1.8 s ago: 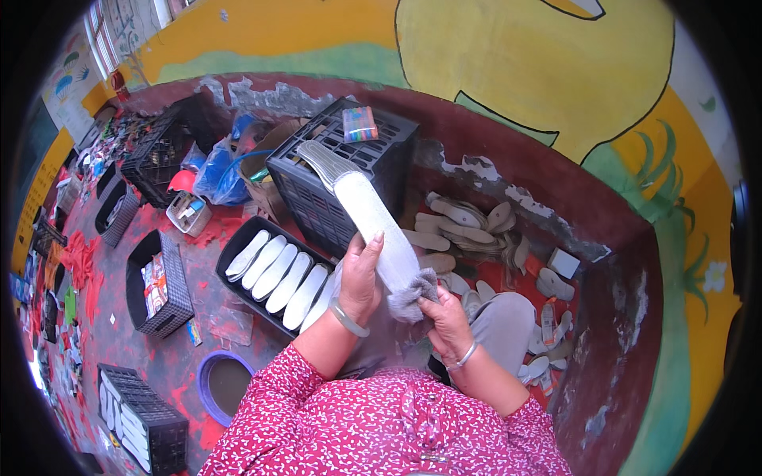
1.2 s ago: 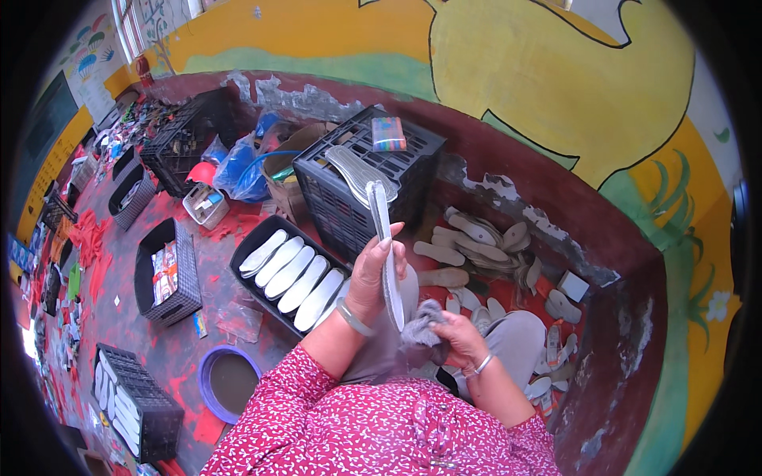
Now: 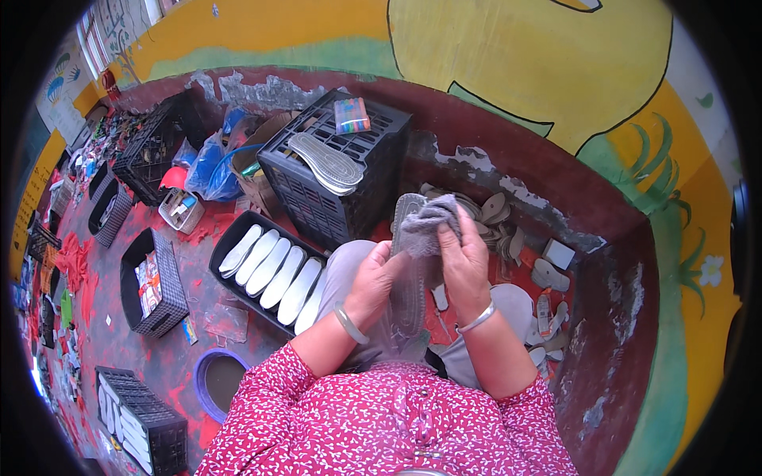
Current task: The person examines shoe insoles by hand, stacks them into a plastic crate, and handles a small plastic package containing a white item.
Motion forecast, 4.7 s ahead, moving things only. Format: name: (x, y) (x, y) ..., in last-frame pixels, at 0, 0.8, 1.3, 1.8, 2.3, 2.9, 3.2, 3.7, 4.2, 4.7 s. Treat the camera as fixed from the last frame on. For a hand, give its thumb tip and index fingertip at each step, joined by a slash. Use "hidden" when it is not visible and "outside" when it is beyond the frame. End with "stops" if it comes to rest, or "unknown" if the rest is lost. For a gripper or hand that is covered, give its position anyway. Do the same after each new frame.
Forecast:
grey cleaning cloth: (430, 223) (388, 263) (416, 261) (372, 266) (404, 277) (426, 252) (414, 305) (442, 220) (398, 255) (428, 220)
white insole with grey back: (408, 267) (346, 218) (326, 221) (344, 214) (361, 240) (408, 279) (384, 260) (403, 288) (392, 269) (412, 306)
left hand: (404, 253)/(412, 242) (341, 214)/(346, 210) (298, 207)/(307, 200) (315, 205)/(328, 197) (341, 216)/(355, 215) (403, 254)/(416, 250) (370, 233)/(383, 233) (401, 263)/(418, 249) (378, 243)/(399, 232) (409, 268)/(431, 267)
right hand: (442, 223)/(446, 201) (404, 280)/(399, 267) (427, 264)/(428, 238) (378, 306)/(362, 280) (414, 302)/(410, 281) (425, 277)/(421, 262) (419, 314)/(410, 301) (448, 229)/(447, 199) (405, 296)/(388, 282) (435, 250)/(429, 241)

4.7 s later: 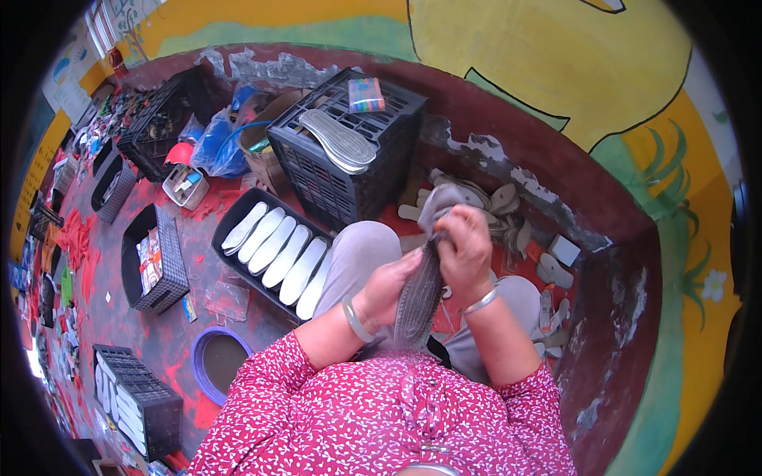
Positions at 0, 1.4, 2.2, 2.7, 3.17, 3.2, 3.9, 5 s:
grey cleaning cloth: (442, 203) (415, 309) (487, 234) (503, 228) (500, 254) (499, 253) (486, 259) (472, 261)
white insole with grey back: (420, 292) (376, 226) (396, 263) (363, 240) (223, 253) (225, 256) (248, 226) (259, 233)
left hand: (420, 252)/(442, 253) (350, 200)/(386, 195) (393, 236)/(403, 224) (352, 215)/(362, 205) (218, 245)/(222, 234) (219, 249)/(223, 238) (246, 226)/(247, 220) (273, 241)/(274, 238)
right hand: (447, 236)/(442, 226) (431, 302)/(422, 301) (523, 227)/(517, 198) (527, 229)/(522, 202) (533, 236)/(520, 225) (532, 235)/(519, 225) (512, 238)/(498, 232) (490, 242)/(483, 239)

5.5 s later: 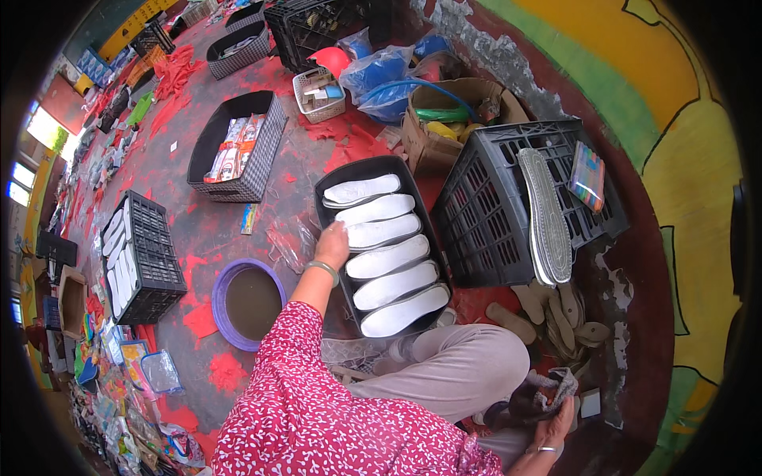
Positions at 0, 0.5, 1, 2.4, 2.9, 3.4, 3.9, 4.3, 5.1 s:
grey cleaning cloth: (542, 395) (541, 391) (542, 391) (545, 400) (544, 400) (542, 403) (547, 381) (544, 392) (535, 416)
white insole with grey back: (545, 213) (545, 213) (545, 213) (545, 198) (550, 191) (544, 199) (539, 194) (546, 188) (545, 365)
white insole with grey back: hidden hidden hidden hidden (548, 232) (547, 218) (542, 214) (550, 202) (533, 382)
left hand: (345, 229)/(343, 223) (380, 253)/(371, 242) (384, 249)/(371, 244) (535, 255)/(542, 241) (555, 197)/(564, 191) (542, 233)/(557, 227) (533, 232)/(552, 219) (538, 232)/(561, 223) (540, 331)/(544, 330)
right hand: (567, 395)/(565, 385) (565, 394)/(563, 383) (564, 393)/(563, 381) (566, 398)/(564, 390) (564, 396)/(561, 388) (571, 397)/(559, 388) (545, 375)/(572, 357) (537, 298)/(549, 254) (558, 405)/(555, 399)

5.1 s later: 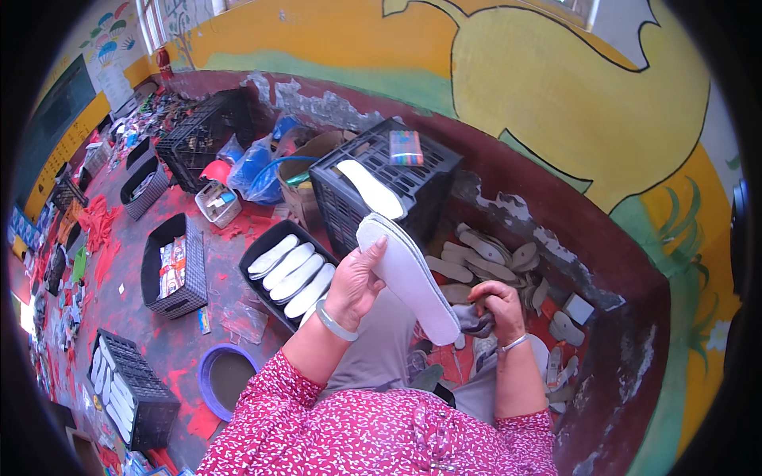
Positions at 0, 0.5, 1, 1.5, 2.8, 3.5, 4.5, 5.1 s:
grey cleaning cloth: (472, 320) (468, 342) (458, 341) (469, 334) (479, 332) hidden (464, 338) (462, 342)
white insole with grey back: (414, 264) (466, 270) (447, 274) stops
white insole with grey back: (407, 276) (454, 279) (454, 275) (461, 272) (481, 269) (468, 270) (460, 272) (455, 276)
left hand: (378, 239)/(388, 240) (456, 281)/(448, 262) (457, 290)/(465, 281) (451, 287)/(460, 277) (437, 280)/(459, 271) (456, 295)/(461, 273) (450, 288)/(461, 279) (452, 293)/(461, 283)
right hand: (485, 301)/(474, 297) (458, 304)/(452, 304) (454, 305)/(458, 294) (463, 302)/(463, 288) (491, 291)/(482, 279) (474, 301)/(475, 287) (462, 304)/(461, 288) (451, 311)/(459, 286)

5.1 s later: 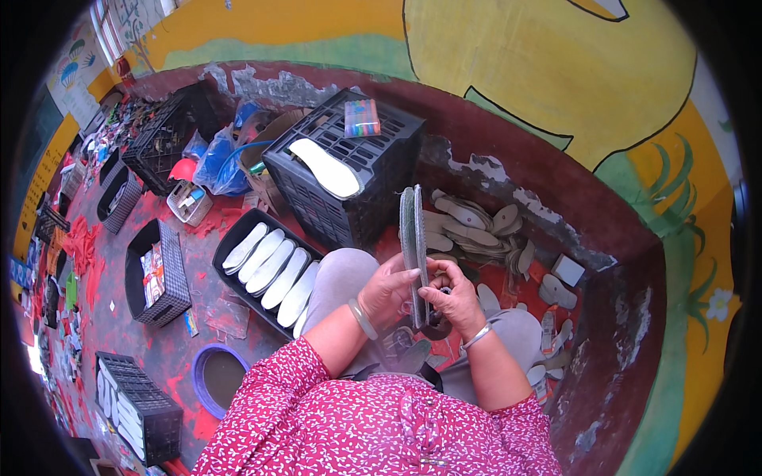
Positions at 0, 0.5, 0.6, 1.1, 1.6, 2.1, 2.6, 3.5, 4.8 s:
grey cleaning cloth: (436, 324) (440, 320) (440, 319) (456, 314) (461, 312) (471, 305) (455, 311) (458, 309) (467, 307)
white insole with grey back: (410, 252) (428, 247) (441, 245) (383, 270) hidden hidden hidden hidden (410, 272)
white insole with grey back: (420, 252) (413, 250) (420, 254) (399, 279) (417, 324) (429, 302) (431, 289) (440, 277) (448, 274)
left hand: (418, 272)/(429, 259) (426, 271)/(412, 241) (418, 262)/(409, 237) (410, 271)/(423, 260) (430, 326)/(438, 327) (419, 324)/(420, 302) (423, 312)/(427, 294) (436, 318)/(420, 272) (405, 290)/(430, 270)
right hand: (419, 292)/(428, 262) (423, 293)/(425, 272) (427, 288)/(423, 274) (456, 275)/(447, 270) (451, 280)/(443, 265) (467, 257)/(462, 248) (455, 269)/(445, 267) (464, 259)/(456, 262) (467, 269)/(454, 259)

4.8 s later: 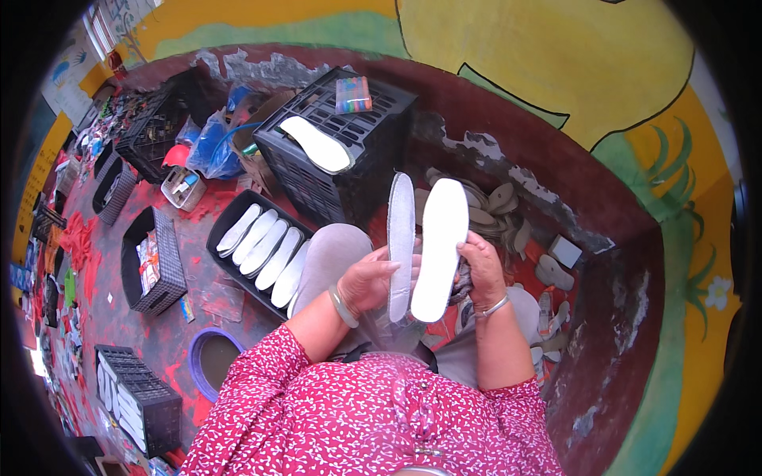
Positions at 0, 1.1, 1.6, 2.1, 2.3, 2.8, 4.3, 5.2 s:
grey cleaning cloth: (461, 283) (458, 283) (456, 268) (453, 281) (449, 285) hidden hidden hidden
white insole with grey back: (401, 246) (205, 258) (238, 236) (250, 243) (245, 229) (243, 235) (246, 229) (240, 232)
white insole with grey back: (441, 249) (443, 244) (437, 242) (431, 244) (430, 244) (427, 245) (422, 242) (429, 246)
left hand: (396, 264)/(422, 245) (204, 253)/(206, 255) (248, 231)/(246, 229) (258, 249)/(255, 247) (255, 228)/(253, 228) (249, 232)/(248, 233) (240, 240)/(237, 232) (256, 223)/(245, 214)
right hand: (461, 244)/(447, 233) (460, 234)/(449, 229) (453, 233)/(441, 230) (447, 234)/(436, 233) (443, 231)/(435, 231) (439, 233)/(432, 234) (433, 234)/(425, 238) (441, 237)/(434, 238)

